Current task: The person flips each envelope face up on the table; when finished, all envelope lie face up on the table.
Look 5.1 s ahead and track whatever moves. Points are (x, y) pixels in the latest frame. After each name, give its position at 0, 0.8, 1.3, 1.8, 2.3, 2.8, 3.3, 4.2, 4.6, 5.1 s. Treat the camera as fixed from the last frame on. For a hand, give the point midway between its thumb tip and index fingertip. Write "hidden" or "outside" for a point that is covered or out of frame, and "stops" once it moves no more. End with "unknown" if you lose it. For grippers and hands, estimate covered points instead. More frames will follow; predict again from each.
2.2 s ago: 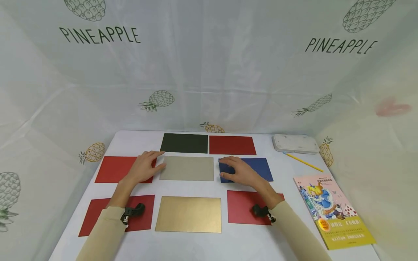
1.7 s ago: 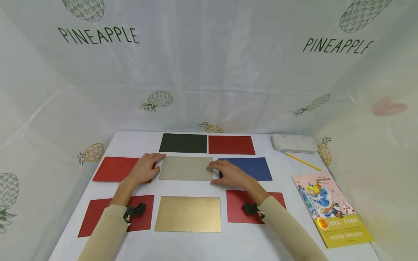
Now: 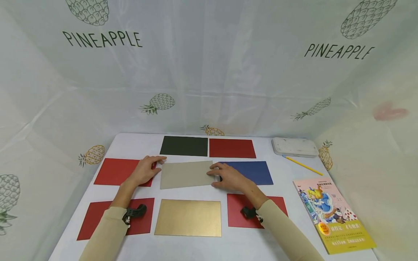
beige envelope with gold seal: (187, 175) (189, 176) (189, 176) (188, 174) (187, 172) (189, 165) (188, 167) (188, 165) (189, 165) (188, 168)
right hand: (210, 181) (211, 183) (215, 183) (217, 184) (218, 178) (220, 164) (216, 161) (214, 162) (213, 164) (211, 169)

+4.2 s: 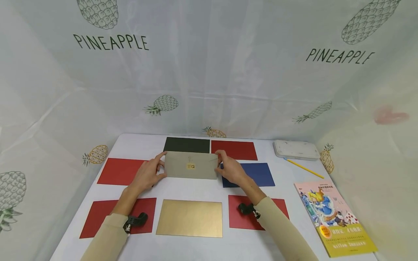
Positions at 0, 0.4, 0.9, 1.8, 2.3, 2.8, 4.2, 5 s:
left hand: (165, 165) (166, 166) (166, 171) (165, 174) (175, 193) (167, 202) stops
right hand: (216, 163) (215, 165) (213, 170) (213, 178) (207, 211) (215, 227) (216, 221) (218, 222)

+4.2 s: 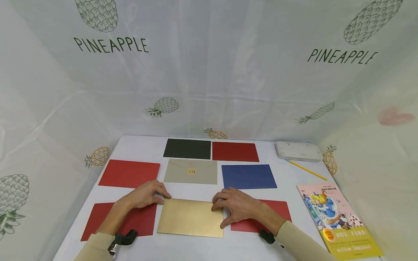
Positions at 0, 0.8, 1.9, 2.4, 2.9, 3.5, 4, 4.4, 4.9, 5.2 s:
gold envelope: (191, 217) (192, 217) (191, 217) (191, 197) (193, 184) (194, 191) (190, 196) (189, 200) stops
left hand: (166, 204) (167, 204) (163, 204) (159, 199) (164, 187) (166, 187) (165, 191) (164, 198) stops
right hand: (217, 224) (219, 224) (222, 220) (224, 209) (225, 185) (224, 188) (218, 192) (216, 196) stops

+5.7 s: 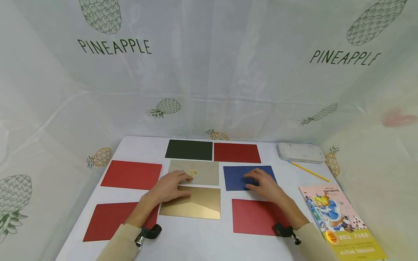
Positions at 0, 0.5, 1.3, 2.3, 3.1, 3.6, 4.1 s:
left hand: (191, 189) (218, 178) (225, 173) (227, 175) (225, 170) (226, 176) (228, 172)
right hand: (247, 185) (273, 184) (275, 188) (275, 188) (281, 183) (285, 170) (284, 168)

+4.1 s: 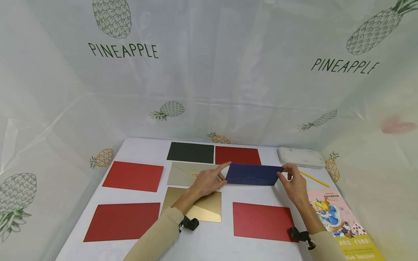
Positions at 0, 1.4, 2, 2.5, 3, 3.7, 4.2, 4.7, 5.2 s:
left hand: (230, 174) (229, 177) (228, 183) (228, 183) (228, 183) (227, 169) (221, 158) stops
right hand: (285, 172) (277, 178) (273, 181) (273, 180) (273, 180) (267, 171) (258, 163) stops

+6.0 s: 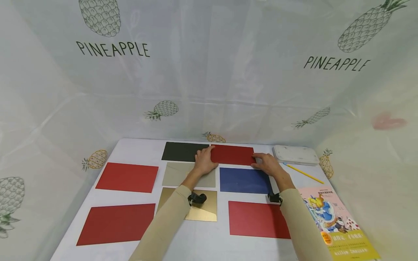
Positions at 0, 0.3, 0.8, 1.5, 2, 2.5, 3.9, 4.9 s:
right hand: (255, 162) (254, 162) (254, 163) (257, 153) (258, 148) (261, 149) (257, 157) (257, 162)

